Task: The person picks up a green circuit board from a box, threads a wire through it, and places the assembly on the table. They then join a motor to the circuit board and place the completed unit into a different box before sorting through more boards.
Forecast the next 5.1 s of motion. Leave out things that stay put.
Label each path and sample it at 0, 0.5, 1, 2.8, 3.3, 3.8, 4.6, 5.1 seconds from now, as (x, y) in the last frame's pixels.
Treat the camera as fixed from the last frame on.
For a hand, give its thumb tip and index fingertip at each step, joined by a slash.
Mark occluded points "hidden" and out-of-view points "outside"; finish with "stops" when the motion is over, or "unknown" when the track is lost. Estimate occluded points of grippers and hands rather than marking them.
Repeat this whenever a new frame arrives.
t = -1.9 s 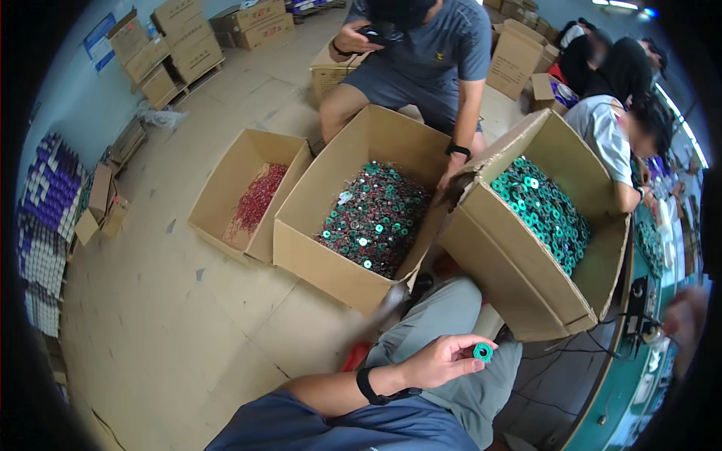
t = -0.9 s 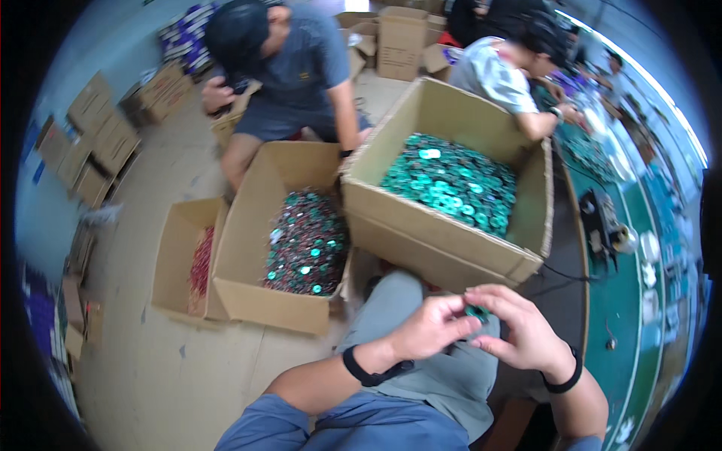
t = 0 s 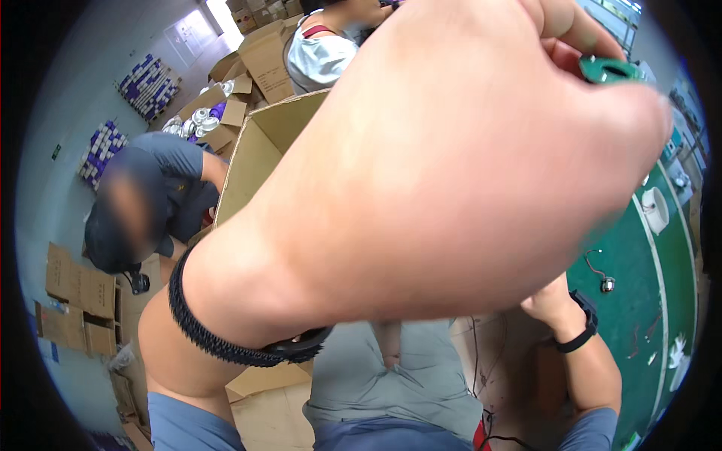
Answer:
round green circuit board: (609, 71) (319, 200) hidden hidden hidden hidden hidden hidden
green motor board with red wire: (607, 285) (607, 285) (607, 285) (607, 285) (577, 308) (532, 336) (416, 383) (404, 387)
left hand: (568, 123)/(550, 84) (326, 213)/(319, 196) (290, 249)/(280, 239) unknown
right hand: (519, 269)/(511, 252) (513, 284)/(505, 265) (511, 286)/(503, 270) unknown

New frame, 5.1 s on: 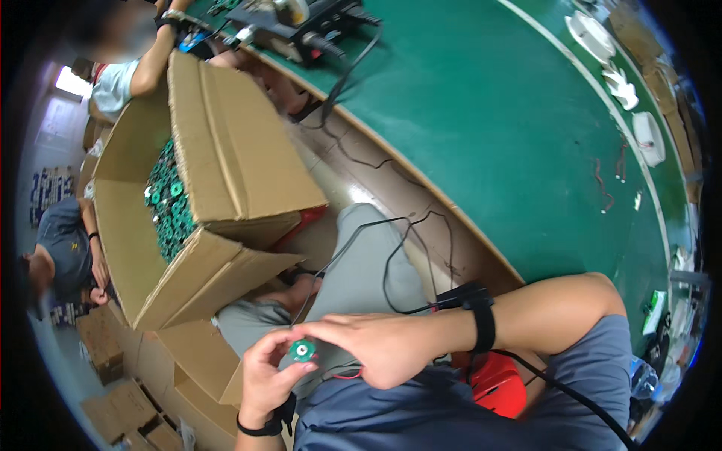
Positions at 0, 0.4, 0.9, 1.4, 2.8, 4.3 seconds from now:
green motor board with red wire: (302, 351) (313, 338) (299, 320) hidden hidden (320, 308)
left hand: (316, 367)/(298, 335) (327, 353)/(312, 319) (305, 335)/(300, 311) (304, 323)/(298, 300) (295, 326)/(297, 306) (324, 326)/(313, 301)
right hand: (360, 366)/(298, 331) (338, 358)/(335, 337) (323, 334)/(327, 322) (326, 334)/(324, 322) (322, 338)/(327, 339) (334, 321)/(335, 324)

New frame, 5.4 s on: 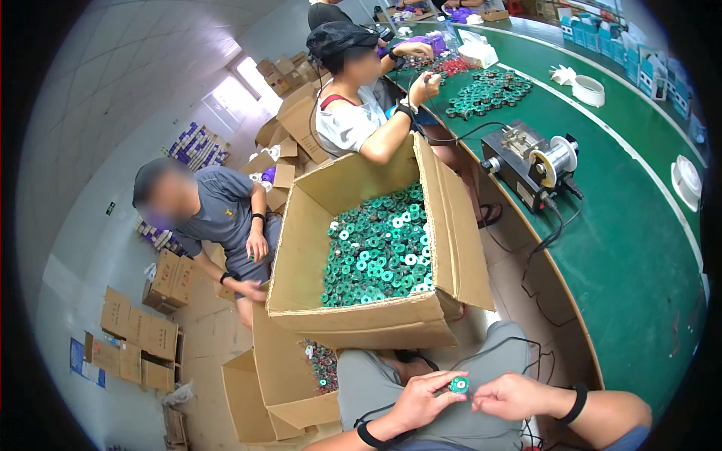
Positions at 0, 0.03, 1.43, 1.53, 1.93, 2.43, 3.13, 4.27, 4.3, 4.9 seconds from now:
left hand: (463, 395)/(465, 373) (464, 396)/(466, 373) (464, 402)/(465, 378) (461, 404)/(461, 380) (462, 406)/(465, 381) (462, 405)/(463, 381) (446, 390)/(449, 373) stops
right hand: (483, 393)/(478, 397) (484, 393)/(479, 397) (485, 398)/(490, 402) (481, 393)/(487, 397) (486, 395)/(488, 399) (484, 388)/(486, 393) (466, 393)/(469, 395) stops

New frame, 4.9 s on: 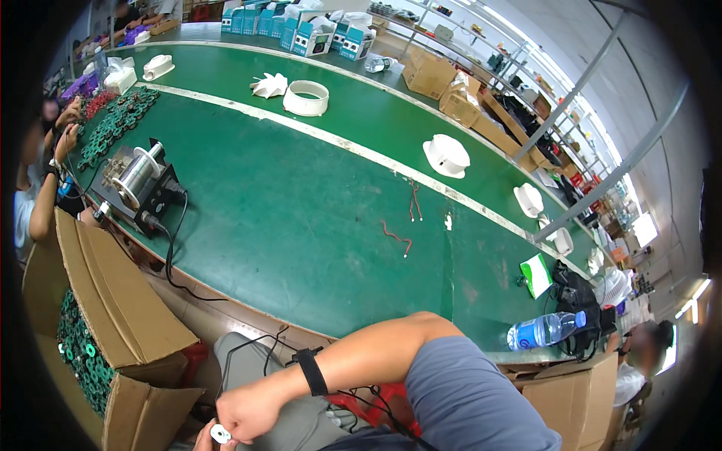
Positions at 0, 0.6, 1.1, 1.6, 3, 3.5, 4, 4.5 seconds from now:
green motor board with red wire: (221, 433) (220, 432) (222, 435) (216, 431) (203, 419) (201, 423) (200, 422) (204, 417)
left hand: (224, 434)/(212, 420) (224, 433)/(211, 419) (225, 435)/(211, 422) (224, 433)/(211, 419) (217, 427)/(199, 409) (219, 428)/(197, 410) (220, 429)/(198, 411) (223, 426)/(201, 404)
right hand: (238, 427)/(244, 428) (237, 421)/(245, 423) (237, 431)/(247, 430) (232, 425)/(240, 425) (216, 415)/(228, 410) (213, 409)/(223, 409) (214, 416)/(223, 417) (218, 408)/(226, 409)

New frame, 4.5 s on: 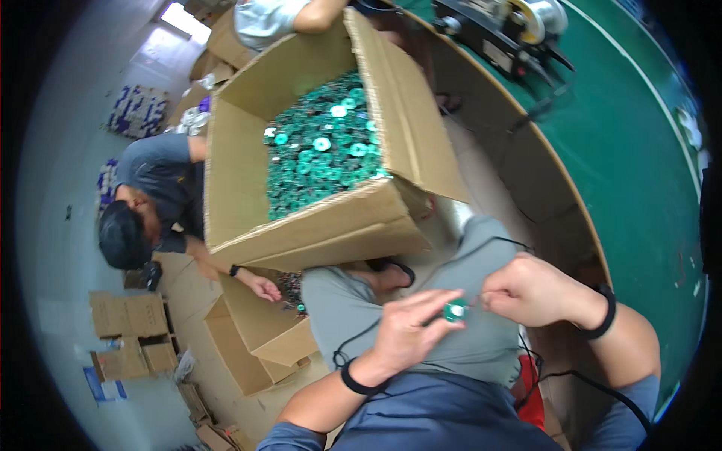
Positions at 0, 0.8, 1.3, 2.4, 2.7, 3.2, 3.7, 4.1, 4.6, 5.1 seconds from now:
green motor board with red wire: (455, 310) (475, 315) (471, 310) (458, 294) (460, 293) (468, 300) (469, 304) (465, 325) (411, 355) (378, 353)
left hand: (461, 327)/(463, 295) (472, 328)/(477, 293) (473, 330)/(476, 294) (456, 315)/(454, 277) (458, 315)/(455, 277) (467, 322)/(468, 284) (468, 328)/(470, 291) (467, 343)/(469, 306) (416, 368)/(412, 340) (386, 367)/(381, 342)
right hand: (488, 314)/(492, 320) (508, 314)/(499, 330) (506, 311)/(502, 327) (503, 293)/(499, 309) (506, 294)/(500, 311) (511, 299)/(506, 309) (508, 302)/(501, 311) (498, 311)/(488, 316) (451, 358)/(449, 355) (413, 372)/(408, 369)

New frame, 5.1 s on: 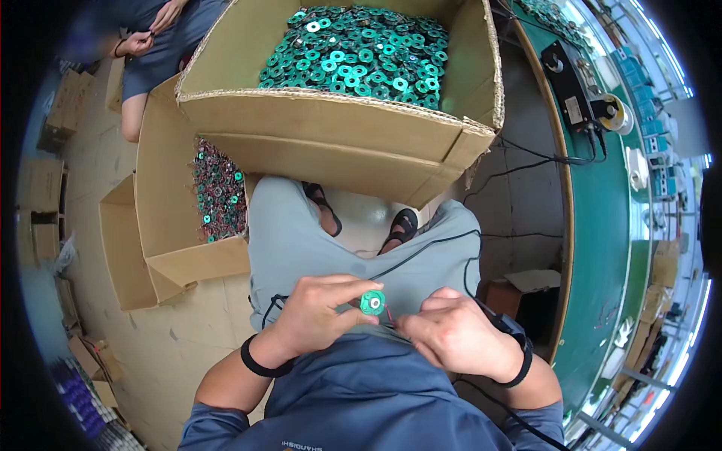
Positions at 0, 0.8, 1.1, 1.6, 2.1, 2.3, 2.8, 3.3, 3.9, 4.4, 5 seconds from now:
green motor board with red wire: (372, 302) (373, 300) (371, 296) (372, 301) (369, 305) (370, 306) (372, 308) (375, 305) (329, 290) (142, 271) (345, 276)
left hand: (374, 321)/(380, 290) (372, 314)/(378, 282) (371, 317)/(377, 283) (369, 320)/(376, 286) (368, 319)/(375, 287) (368, 319)/(375, 286) (369, 321)/(377, 291) (372, 320)/(379, 287) (358, 294)/(356, 291) (130, 257)/(140, 254) (330, 244)/(372, 238)
right hand: (413, 331)/(412, 327) (411, 311)/(412, 306) (408, 328)/(411, 323) (406, 329)/(407, 325) (414, 310)/(408, 307) (415, 316)/(401, 313) (413, 317)/(401, 314) (409, 316)/(404, 313) (369, 299)/(360, 288) (422, 268)/(413, 238) (358, 306)/(347, 275)

